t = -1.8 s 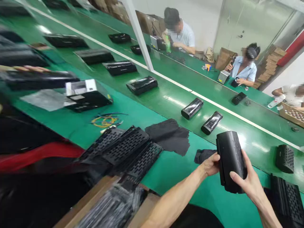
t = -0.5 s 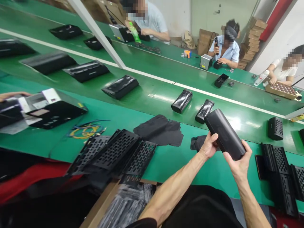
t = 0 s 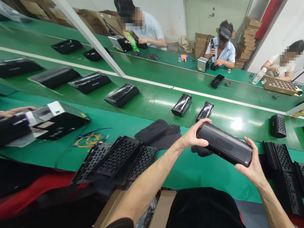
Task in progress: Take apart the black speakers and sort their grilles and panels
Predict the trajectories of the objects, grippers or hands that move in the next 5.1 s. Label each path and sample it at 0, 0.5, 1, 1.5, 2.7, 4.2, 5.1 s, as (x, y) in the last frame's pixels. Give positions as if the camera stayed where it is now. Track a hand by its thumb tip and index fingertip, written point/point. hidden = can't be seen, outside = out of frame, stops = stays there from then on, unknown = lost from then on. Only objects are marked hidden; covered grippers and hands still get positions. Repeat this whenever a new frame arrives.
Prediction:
black speaker: (224, 144) (225, 147) (224, 150) (225, 153) (221, 166) (246, 121) (246, 121)
black perforated grille: (143, 163) (143, 163) (143, 163) (143, 163) (143, 163) (140, 168) (199, 162)
left hand: (208, 144)/(211, 122) (207, 146)/(208, 130) (217, 159)/(215, 134) (210, 156)/(208, 136) (202, 173)/(200, 160) (134, 165)/(133, 167) (194, 160)/(193, 159)
right hand: (235, 161)/(246, 139) (245, 161)/(257, 136) (233, 167)/(230, 143) (235, 170)/(239, 153) (229, 182)/(231, 171) unknown

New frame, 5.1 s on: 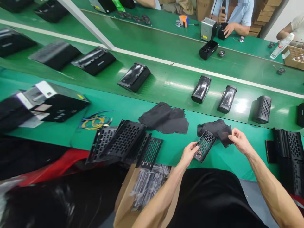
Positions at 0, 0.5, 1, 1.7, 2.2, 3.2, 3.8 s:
black perforated grille: (204, 146) (201, 134) (221, 146) (222, 149) stops
black mesh cloth: (225, 136) (226, 146) (222, 150) stops
left hand: (200, 145)/(199, 143) (197, 137)/(195, 133) (211, 137)/(218, 139) (211, 149)/(217, 141) (210, 145)/(209, 138) stops
right hand: (227, 135)/(234, 137) (223, 146)/(225, 145) (226, 144)/(227, 143) (236, 142)/(240, 137) (232, 147)/(232, 146) (230, 145)/(231, 148) (235, 144)/(235, 150)

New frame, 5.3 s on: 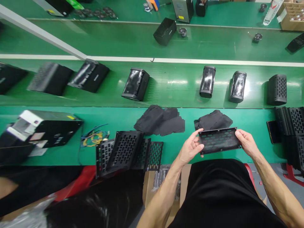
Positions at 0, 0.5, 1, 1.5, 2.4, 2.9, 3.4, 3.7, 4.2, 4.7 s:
black speaker: (237, 86) (237, 86) (237, 86) (237, 86) (237, 86) (237, 86) (239, 84) (238, 84) (239, 112) (216, 129)
black perforated grille: (219, 141) (219, 138) (218, 136) (217, 133) (217, 133) (215, 136) (201, 119) (200, 119) (207, 122) (208, 137)
black mesh cloth: (219, 142) (219, 140) (218, 137) (217, 134) (217, 134) (216, 137) (201, 120) (200, 120) (208, 123) hidden
left hand: (204, 145)/(203, 128) (203, 142)/(203, 129) (203, 138)/(202, 127) (203, 136)/(201, 124) (202, 136)/(202, 124) (214, 121)/(223, 135) (192, 111)/(210, 114) (191, 111)/(207, 110) (195, 119)/(212, 114) (198, 134)/(215, 118)
right hand: (235, 132)/(232, 136) (235, 130)/(231, 136) (232, 128)/(232, 135) (232, 125)/(229, 131) (231, 125)/(228, 129) (231, 115)/(231, 119) (238, 87)/(242, 88) (237, 84)/(239, 84) (242, 115)/(242, 102) (218, 135)/(225, 109)

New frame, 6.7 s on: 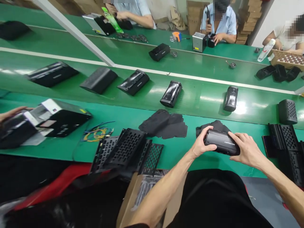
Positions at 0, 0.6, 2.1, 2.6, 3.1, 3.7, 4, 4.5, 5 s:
black speaker: (222, 142) (227, 150) (247, 119) (253, 110) (259, 103) stops
black perforated grille: (152, 158) (152, 158) (152, 158) (152, 158) (178, 156) (209, 154) (210, 157) (212, 155) (210, 154)
black mesh cloth: hidden hidden hidden hidden (219, 134) (221, 137) (214, 153) (215, 158) (209, 156)
left hand: (216, 147)/(213, 127) (209, 155)/(206, 141) (205, 130)/(202, 127) unknown
right hand: (233, 155)/(230, 132) (237, 165)/(238, 147) (255, 131)/(251, 131) unknown

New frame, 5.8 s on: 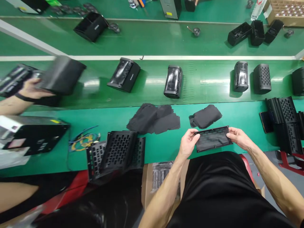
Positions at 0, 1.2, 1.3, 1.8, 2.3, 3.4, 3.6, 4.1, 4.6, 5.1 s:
black perforated grille: (213, 139) (211, 135) (211, 135) (209, 135) (210, 135) (208, 135) (207, 135) (207, 134) (205, 136) (206, 138)
black mesh cloth: (213, 140) (212, 137) (211, 137) (210, 136) (211, 137) (209, 136) (208, 137) (208, 136) (207, 138) (207, 141)
left hand: (200, 134)/(198, 132) (201, 138)/(206, 134) (201, 137)/(205, 134) (199, 134)/(200, 132) (200, 133)/(201, 133) (196, 131)/(195, 132) (196, 131)/(194, 132) (195, 132)/(193, 129) (195, 138)/(192, 129) (192, 137)/(192, 130)
right hand: (226, 134)/(224, 132) (220, 130)/(221, 131) (219, 129)/(221, 130) (217, 125)/(219, 125) (217, 125)/(221, 125) (218, 129)/(226, 132) (218, 131)/(225, 131) (218, 133)/(223, 131) (219, 138)/(223, 134) (220, 135)/(222, 137)

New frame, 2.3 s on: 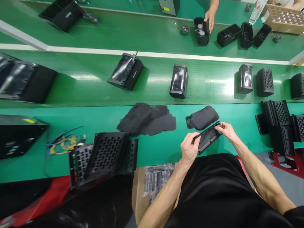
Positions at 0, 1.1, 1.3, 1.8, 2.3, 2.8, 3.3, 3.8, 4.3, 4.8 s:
left hand: (198, 135)/(199, 135) (194, 134)/(193, 134) (194, 134)/(192, 134) (194, 134)/(191, 131) (193, 141)/(190, 131) (190, 140)/(190, 132) (191, 137)/(192, 132) (191, 139)/(192, 131) (191, 138)/(192, 131) (191, 136)/(193, 129)
right hand: (215, 127)/(219, 127) (216, 131)/(224, 135) (216, 133)/(223, 134) (216, 135)/(221, 133) (218, 140)/(221, 136) (219, 137)/(221, 140) (219, 131)/(223, 140) (222, 132)/(225, 141) stops

